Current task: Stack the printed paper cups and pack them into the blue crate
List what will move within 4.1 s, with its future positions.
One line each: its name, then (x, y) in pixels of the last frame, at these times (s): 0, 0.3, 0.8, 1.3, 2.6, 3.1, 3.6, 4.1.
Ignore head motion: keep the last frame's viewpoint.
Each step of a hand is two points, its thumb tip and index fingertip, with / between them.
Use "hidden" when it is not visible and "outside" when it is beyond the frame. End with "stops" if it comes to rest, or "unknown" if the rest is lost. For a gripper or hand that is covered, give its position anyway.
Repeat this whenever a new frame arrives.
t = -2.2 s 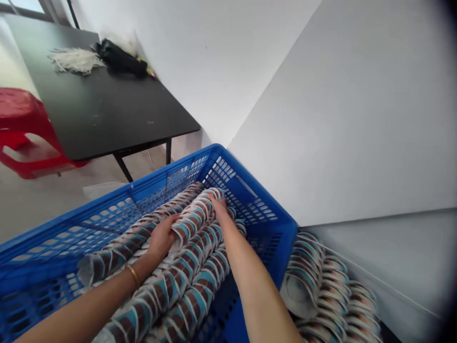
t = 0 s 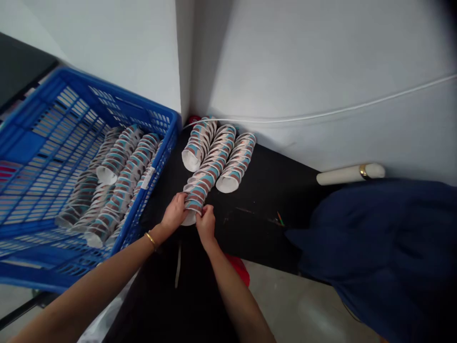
left hand: (187, 208)/(189, 195) (185, 208)/(187, 196) (184, 202)/(188, 194) (185, 201)/(189, 193) (190, 192)/(193, 186) (191, 192)/(194, 187) stops
right hand: (201, 213)/(202, 208) (197, 213)/(200, 205) (194, 210)/(198, 204) (195, 208)/(199, 202) (217, 179)/(216, 169) (218, 179)/(215, 170) (218, 172)/(215, 171) (220, 158)/(222, 145)

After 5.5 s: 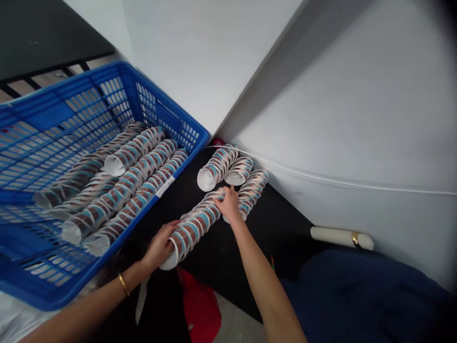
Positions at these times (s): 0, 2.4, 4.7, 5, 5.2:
long stack of printed paper cups: (195, 227) (87, 186) (87, 193) stops
left hand: (172, 239)/(181, 230) (63, 197)/(68, 193) unknown
right hand: (215, 199)/(222, 190) (97, 169)/(107, 162) (33, 150)/(42, 145) (168, 197)/(162, 191) (242, 234)/(235, 230)

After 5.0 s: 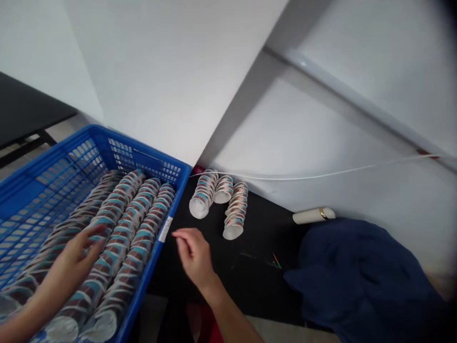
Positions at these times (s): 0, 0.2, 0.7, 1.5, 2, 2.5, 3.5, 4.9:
left hand: (105, 237)/(108, 227) (194, 256)/(197, 244) (229, 225)/(230, 221) (234, 216)/(234, 216) (232, 216)/(234, 211) (233, 218)/(234, 211) (232, 216)/(235, 209) (231, 213)/(234, 200)
right hand: (180, 241)/(173, 237) (245, 247)/(238, 246) (240, 230)/(242, 223) (238, 225)/(240, 218) (238, 224)/(240, 217) (238, 222)/(244, 211) (238, 218)/(243, 208) (238, 218)/(241, 207)

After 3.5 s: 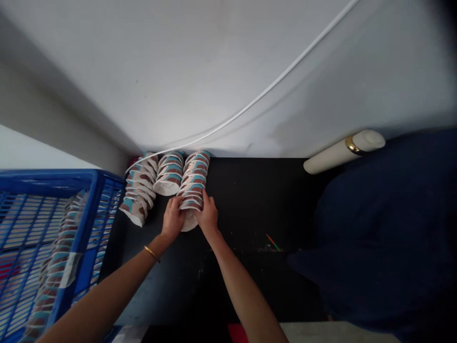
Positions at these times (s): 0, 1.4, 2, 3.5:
stack of printed paper cups: (193, 189) (193, 187) (192, 188) (154, 256)
left hand: (182, 209)/(184, 199) (183, 205)/(181, 187) (182, 206)/(181, 188) (142, 285)/(149, 255)
right hand: (195, 207)/(203, 190) (191, 209)/(198, 189) (204, 191)/(200, 187) (164, 226)/(174, 210)

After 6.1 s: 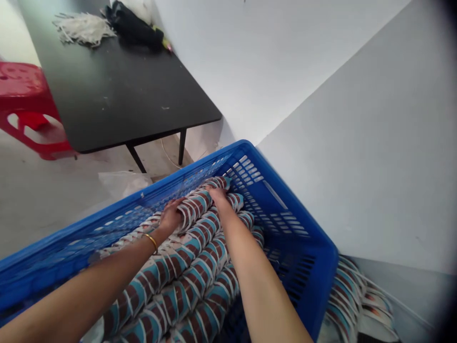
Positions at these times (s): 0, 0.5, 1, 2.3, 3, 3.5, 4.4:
stack of printed paper cups: hidden (199, 201) (201, 202) (203, 213) stops
short stack of printed paper cups: (377, 313) (377, 313) (377, 313) outside outside outside outside
stack of printed paper cups: (344, 300) (344, 300) (344, 300) (344, 300) (345, 306) (332, 295) (335, 294)

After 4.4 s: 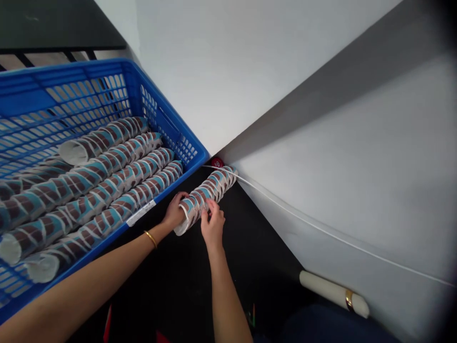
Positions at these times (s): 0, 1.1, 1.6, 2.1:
short stack of printed paper cups: (188, 213) (188, 213) (188, 214) (188, 231)
stack of printed paper cups: (214, 188) (213, 191) (211, 192) (214, 203)
left hand: (188, 205)/(189, 198) (188, 204)/(189, 198) (191, 204)/(191, 199) (188, 223)/(194, 214)
right hand: (205, 211)/(208, 200) (218, 193)/(217, 190) (222, 175)/(233, 178) (218, 189)/(235, 187)

